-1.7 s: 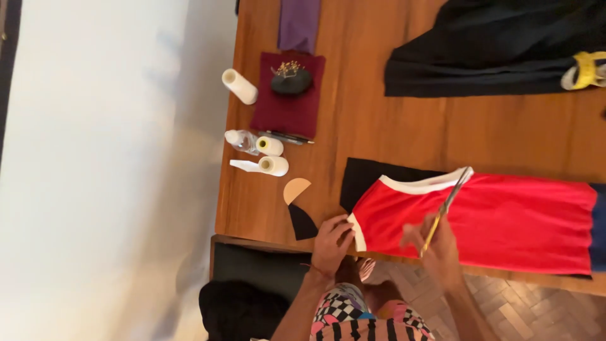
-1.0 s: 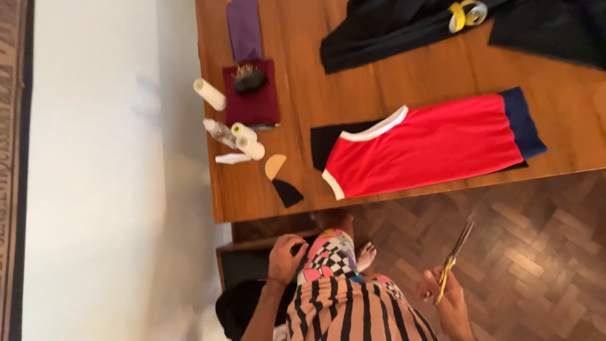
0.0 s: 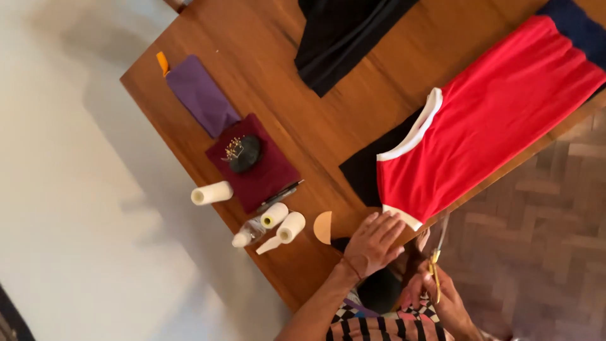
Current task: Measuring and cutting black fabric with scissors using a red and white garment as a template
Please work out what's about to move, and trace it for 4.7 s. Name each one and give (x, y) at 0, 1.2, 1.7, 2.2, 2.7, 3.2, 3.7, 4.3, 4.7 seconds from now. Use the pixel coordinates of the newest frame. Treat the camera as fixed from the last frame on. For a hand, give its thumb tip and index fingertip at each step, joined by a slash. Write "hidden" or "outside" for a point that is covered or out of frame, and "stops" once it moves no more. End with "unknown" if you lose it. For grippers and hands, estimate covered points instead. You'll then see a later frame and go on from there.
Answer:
gold-handled scissors: (436, 258) (381, 223) (373, 222) (376, 260) (384, 243) (383, 239) stops
red garment with white trim: (492, 118) (484, 126) (479, 128) (477, 130) (475, 129) (473, 125) (472, 120) stops
left hand: (403, 249)/(401, 221) (384, 160)/(379, 157) (379, 157)/(374, 151) (377, 159)/(374, 154) (377, 158)/(373, 153) (376, 157)/(372, 153) (371, 208)/(373, 198) stops
right hand: (429, 274)/(420, 272) (383, 214)/(393, 210) (379, 216)/(389, 211) (371, 272)/(368, 283) (381, 256)/(381, 271) (379, 252)/(378, 265) stops

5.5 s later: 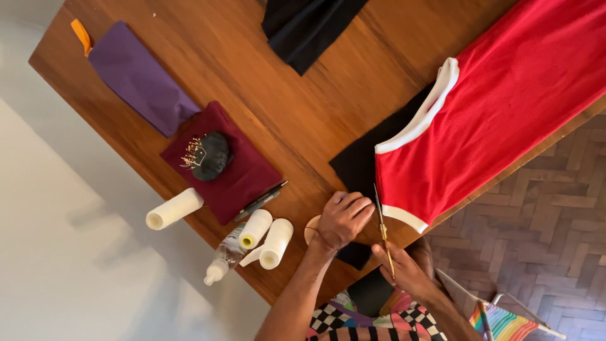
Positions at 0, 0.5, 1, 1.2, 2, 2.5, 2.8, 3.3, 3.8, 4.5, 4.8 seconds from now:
gold-handled scissors: (383, 229) (381, 221) (380, 213) (379, 212) (378, 196) (378, 189) (377, 180) (377, 169) (379, 176) (473, 259) (541, 264)
small black fabric scraps: (355, 255) (355, 255) (355, 255) (355, 255) (355, 255) (355, 255) (355, 255) (355, 255) (355, 255) (367, 262) (376, 261)
left hand: (371, 212)/(370, 205) (371, 212)/(370, 205) (370, 211)/(370, 205) (368, 210)/(368, 204) (364, 217)/(368, 207) (365, 216)/(367, 208) (365, 217)/(369, 205) (366, 217)/(369, 208) (366, 213)/(366, 202) (366, 282)/(362, 275) (380, 274)/(381, 267)
right hand: (375, 246)/(375, 259) (372, 238)/(378, 254) (375, 226)/(373, 244) (370, 227)/(373, 243) (374, 206)/(375, 232) (371, 203)/(372, 222) (371, 195)/(372, 215) (371, 181)/(382, 205) (384, 194)/(371, 216) (477, 271)/(460, 287) (529, 288)/(511, 289)

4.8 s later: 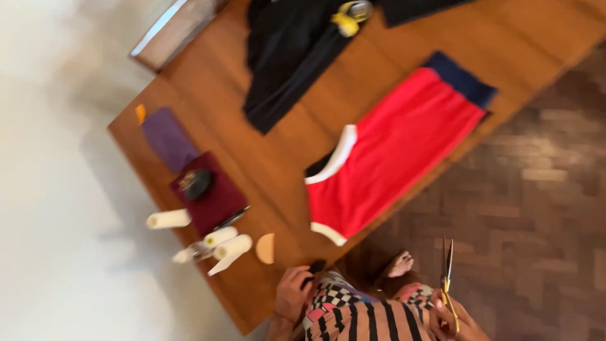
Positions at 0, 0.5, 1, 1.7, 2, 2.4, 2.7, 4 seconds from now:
gold-handled scissors: (447, 282) outside outside outside outside outside (573, 4) (442, 88)
small black fabric scraps: (312, 272) (565, 245) outside outside outside outside hidden hidden
left hand: (314, 282)/(314, 274) (577, 256)/(554, 227) outside outside/(595, 57) outside outside/(601, 113) (588, 181)/(560, 176) (370, 212)/(349, 190)
right hand: (436, 302)/(430, 308) (548, 258)/(579, 252) outside outside outside outside (568, 31)/(558, 40) (436, 107)/(436, 109)

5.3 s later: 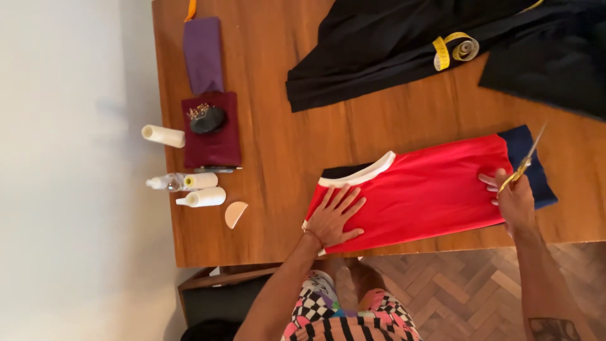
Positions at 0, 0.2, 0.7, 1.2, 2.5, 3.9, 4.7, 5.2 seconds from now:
gold-handled scissors: (524, 165) (526, 157) (483, 125) (526, 210) (566, 148) (562, 156) (538, 169) (538, 171)
red garment with white trim: (431, 192) (434, 192) (411, 184) (416, 189) (401, 185) (401, 192) stops
folded black fabric panel: (343, 171) (343, 177) (327, 187) (328, 186) (336, 179) stops
left hand: (363, 232)/(364, 199) (369, 237)/(368, 203) (356, 239)/(355, 209) (318, 249)/(330, 223) (473, 98)/(474, 91) (461, 99)/(490, 80) (464, 133)/(480, 117) (449, 152)/(478, 131)
right hand: (502, 169)/(502, 177) (500, 162)/(500, 169) (462, 135)/(471, 147) (497, 196)/(519, 202) (511, 155)/(534, 162) (512, 159)/(538, 171) (511, 161)/(502, 165) (521, 161)/(505, 161)

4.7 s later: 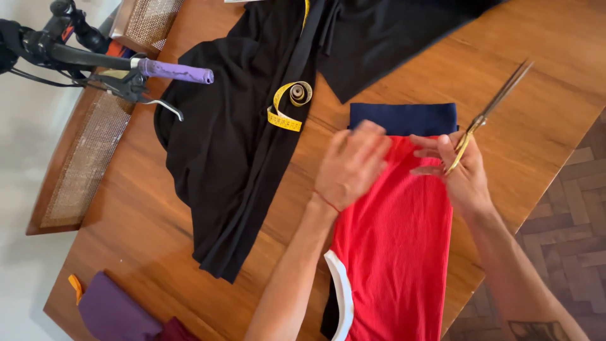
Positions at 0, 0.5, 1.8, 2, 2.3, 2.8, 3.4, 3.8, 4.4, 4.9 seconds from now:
gold-handled scissors: (478, 121) (481, 122) outside outside outside outside outside outside stops
left hand: (381, 159)/(376, 134) (390, 187)/(390, 145) outside outside outside/(321, 334) outside/(328, 335) outside (324, 335)/(346, 340) (345, 331)/(331, 328) (348, 334)/(338, 329)
right hand: (447, 137)/(444, 145) (455, 130)/(442, 137) outside outside outside outside outside outside outside outside

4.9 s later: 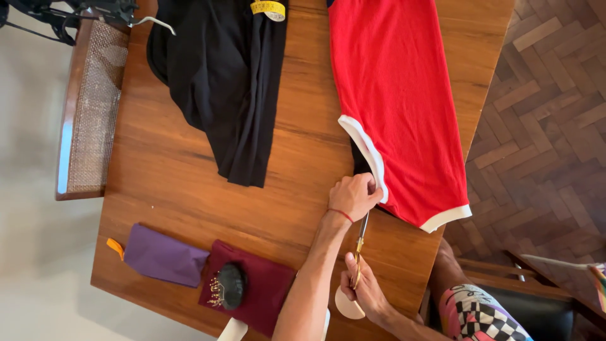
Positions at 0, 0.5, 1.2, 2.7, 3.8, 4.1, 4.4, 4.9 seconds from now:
gold-handled scissors: (360, 244) (359, 244) (376, 305) (454, 260) (430, 256) (428, 255) (437, 258) (462, 258)
left hand: (381, 190)/(371, 193) (383, 200)/(363, 180) (380, 201)/(378, 196) (380, 192)/(379, 188) (362, 189)/(359, 187) (371, 196)/(361, 199) (365, 197)/(356, 198) (385, 219)/(392, 211)
right hand: (350, 255)/(348, 271) (349, 255)/(348, 271) (365, 330)/(369, 307) (438, 232)/(442, 223) (418, 248)/(424, 222) (413, 247)/(416, 220) (423, 248)/(428, 228) (438, 241)/(439, 231)

